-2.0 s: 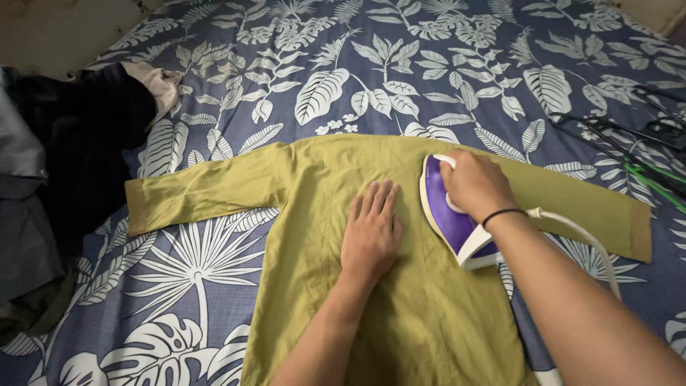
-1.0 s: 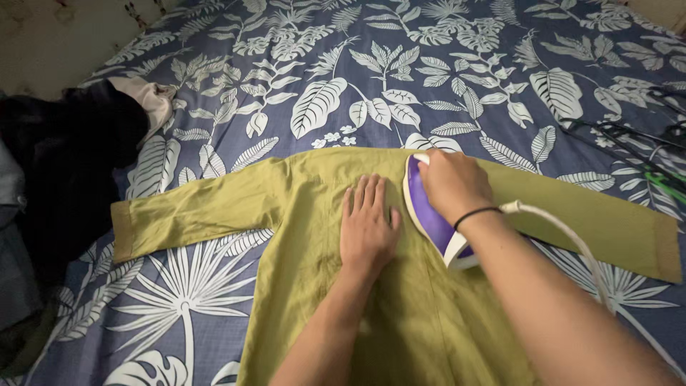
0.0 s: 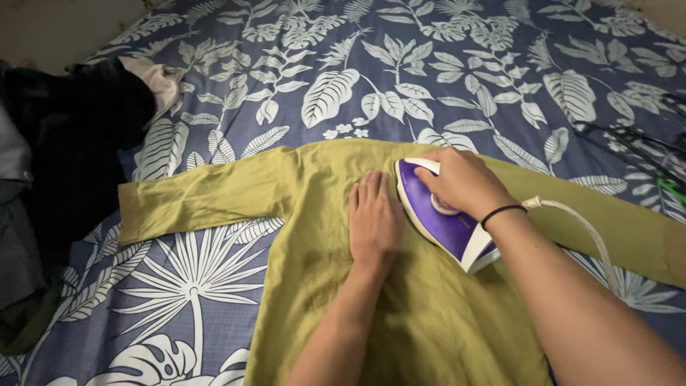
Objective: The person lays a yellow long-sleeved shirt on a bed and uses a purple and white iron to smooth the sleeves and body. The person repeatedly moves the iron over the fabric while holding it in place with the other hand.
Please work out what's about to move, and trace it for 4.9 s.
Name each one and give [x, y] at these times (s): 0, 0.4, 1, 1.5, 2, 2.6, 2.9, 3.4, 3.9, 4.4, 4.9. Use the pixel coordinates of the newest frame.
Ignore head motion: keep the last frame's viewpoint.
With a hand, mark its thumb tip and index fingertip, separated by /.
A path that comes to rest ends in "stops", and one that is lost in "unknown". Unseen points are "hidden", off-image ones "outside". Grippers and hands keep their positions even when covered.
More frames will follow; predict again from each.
purple and white iron: [447, 213] [439, 200] [424, 203] [428, 214] [450, 198] [443, 207] [432, 192] [477, 202] [475, 256] [492, 313] [488, 270]
left hand: [393, 201]/[382, 174] [391, 202]/[375, 161] [378, 195]/[364, 153] [379, 191]/[365, 153] [384, 199]/[374, 160] [386, 182]/[380, 151] [387, 180]/[379, 152] [387, 182]/[379, 151] [406, 232]/[398, 194] [415, 266]/[407, 225] [414, 266]/[405, 225]
right hand: [419, 173]/[421, 163] [412, 162]/[415, 153] [392, 169]/[394, 157] [396, 177]/[400, 168] [427, 158]/[437, 153] [411, 168]/[413, 159] [403, 150]/[414, 148] [450, 156]/[458, 155] [452, 205]/[462, 199] [464, 253]/[480, 250] [465, 218]/[477, 214]

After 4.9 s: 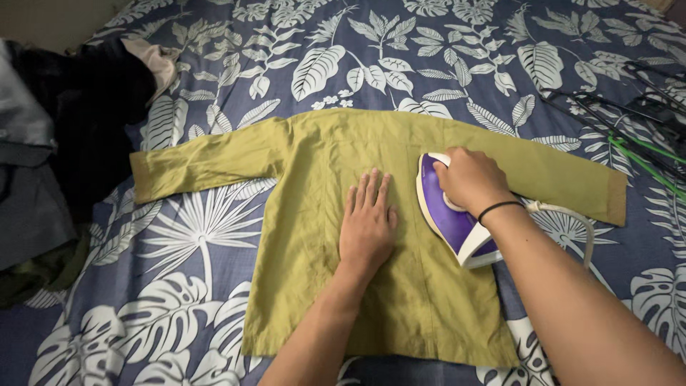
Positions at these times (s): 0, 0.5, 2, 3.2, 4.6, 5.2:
purple and white iron: [457, 211] [475, 257] [487, 298] [450, 203] [452, 210] [442, 201]
left hand: [393, 210]/[385, 174] [412, 251]/[399, 214] [402, 258]/[398, 225] [407, 224]/[402, 189] [405, 220]/[396, 184] [403, 219]/[395, 183]
right hand: [437, 166]/[449, 164] [451, 205]/[461, 204] [462, 242]/[476, 239] [430, 162]/[441, 158] [427, 171]/[438, 168] [421, 161]/[434, 156]

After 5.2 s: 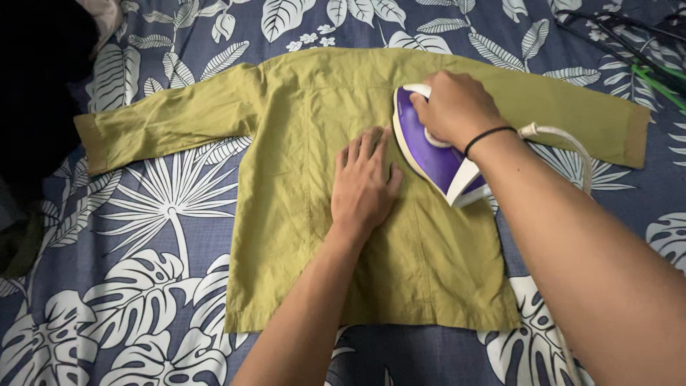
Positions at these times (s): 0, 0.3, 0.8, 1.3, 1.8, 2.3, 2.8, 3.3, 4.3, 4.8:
purple and white iron: [438, 145] [451, 144] [471, 179] [495, 244] [479, 204] [498, 264] [499, 302] [450, 223] [413, 217] [398, 176]
left hand: [396, 168]/[385, 127] [395, 167]/[382, 126] [414, 195]/[389, 149] [428, 232]/[397, 178] [431, 240]/[397, 181] [435, 274]/[401, 202] [426, 272]/[407, 217] [424, 300]/[414, 290] [340, 162]/[343, 132] [348, 153]/[340, 119]
right hand: [414, 100]/[429, 93] [427, 96]/[445, 96] [451, 127]/[469, 127] [464, 188]/[475, 186] [457, 150]/[474, 145] [467, 208]/[477, 206] [459, 241]/[468, 237] [419, 175]/[437, 171] [382, 179]/[400, 172] [371, 130]/[392, 126]

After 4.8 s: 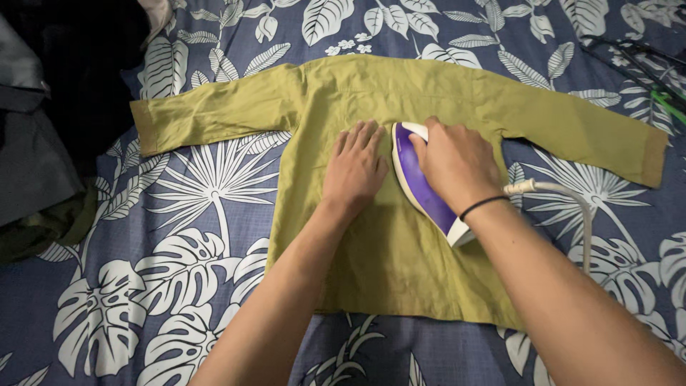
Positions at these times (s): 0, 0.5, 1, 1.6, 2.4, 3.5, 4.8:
purple and white iron: [432, 184] [420, 153] [440, 154] [443, 157] [453, 150] [421, 141] [440, 222]
left hand: [383, 159]/[379, 126] [380, 138]/[375, 106] [379, 137]/[376, 104] [382, 137]/[376, 101] [382, 138]/[374, 101] [378, 136]/[370, 102] [382, 190]/[375, 152]
right hand: [412, 139]/[431, 137] [400, 112]/[419, 111] [420, 114]/[437, 110] [415, 122]/[425, 117] [435, 109]/[452, 107] [400, 97]/[418, 98] [416, 178]/[435, 176]

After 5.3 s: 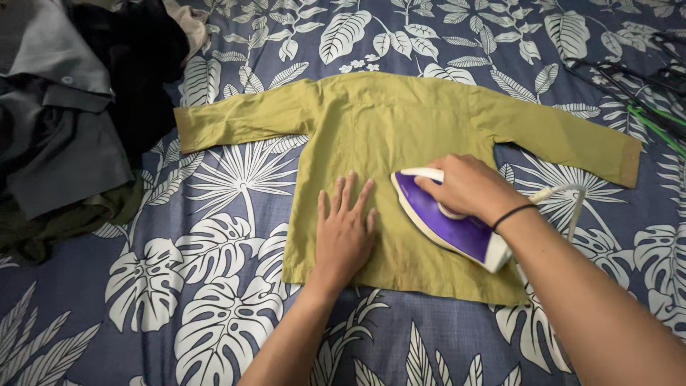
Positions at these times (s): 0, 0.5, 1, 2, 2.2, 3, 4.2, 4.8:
purple and white iron: [450, 216] [466, 272] [464, 274] [502, 285] [517, 293] [494, 222] [481, 173] [493, 199]
left hand: [374, 213]/[369, 180] [362, 217]/[367, 180] [369, 216]/[370, 180] [373, 217]/[370, 182] [373, 218]/[371, 183] [400, 194]/[397, 161] [402, 160]/[398, 129] [401, 159]/[397, 127]
right hand: [418, 183]/[428, 178] [424, 259]/[423, 244] [423, 261]/[426, 240] [464, 279]/[461, 261] [483, 284]/[477, 267] [477, 179]/[480, 166] [468, 127]/[474, 128] [474, 155]/[473, 137]

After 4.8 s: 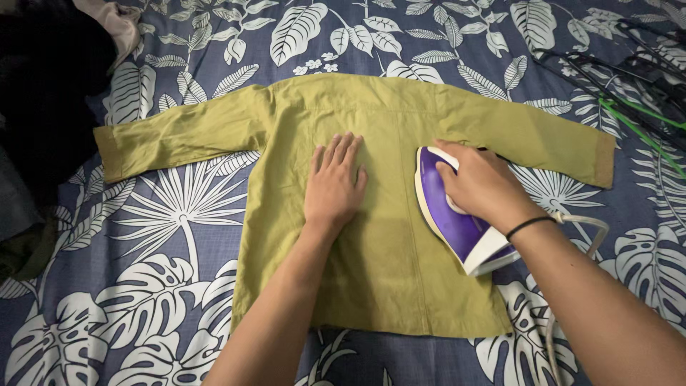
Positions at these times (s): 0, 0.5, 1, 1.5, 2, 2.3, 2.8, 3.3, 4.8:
purple and white iron: [461, 211] [450, 178] [456, 198] [453, 155] [443, 228] [424, 206] [411, 161] [408, 185] [396, 150]
left hand: [362, 170]/[356, 135] [363, 169]/[355, 135] [362, 168]/[354, 135] [360, 169]/[351, 135] [360, 169]/[351, 135] [360, 170]/[351, 136] [357, 168]/[350, 137] [350, 165]/[340, 126] [359, 164]/[347, 124]
right hand: [438, 164]/[437, 143] [435, 137]/[435, 116] [439, 149]/[436, 133] [436, 112]/[435, 94] [422, 183]/[418, 164] [408, 164]/[406, 144] [390, 117]/[393, 105] [378, 153]/[374, 136] [381, 109]/[388, 100]

